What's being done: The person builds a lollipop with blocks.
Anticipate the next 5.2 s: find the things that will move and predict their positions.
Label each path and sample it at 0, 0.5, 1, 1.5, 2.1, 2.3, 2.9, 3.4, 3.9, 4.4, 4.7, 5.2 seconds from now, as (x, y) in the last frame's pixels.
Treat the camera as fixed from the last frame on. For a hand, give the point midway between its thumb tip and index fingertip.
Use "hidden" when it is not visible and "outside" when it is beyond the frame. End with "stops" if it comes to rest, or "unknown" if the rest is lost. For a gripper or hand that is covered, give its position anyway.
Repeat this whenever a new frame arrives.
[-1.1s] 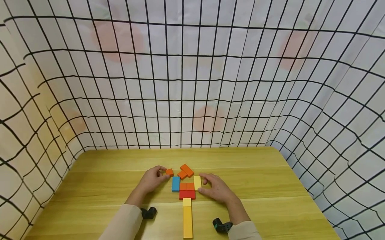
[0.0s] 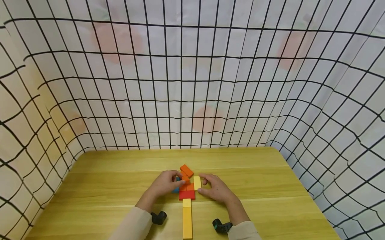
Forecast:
small orange square block: (183, 175) hidden hidden hidden (181, 173) (177, 172) (174, 171) (176, 170) (183, 178) stops
left hand: (187, 180) (192, 180) (192, 178) (190, 176) (184, 171) (180, 169) (174, 172) (178, 172) (184, 178) (185, 180) (185, 180) (180, 182)

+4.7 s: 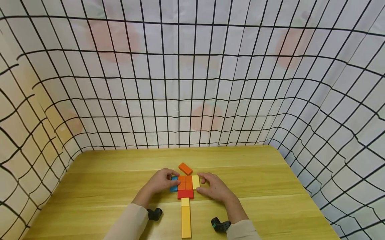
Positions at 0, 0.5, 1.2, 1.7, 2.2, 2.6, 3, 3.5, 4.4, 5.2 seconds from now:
left hand: (183, 179) (178, 182) stops
right hand: (199, 180) (199, 180) (199, 181) (199, 179) (200, 172) (193, 166) (190, 169) stops

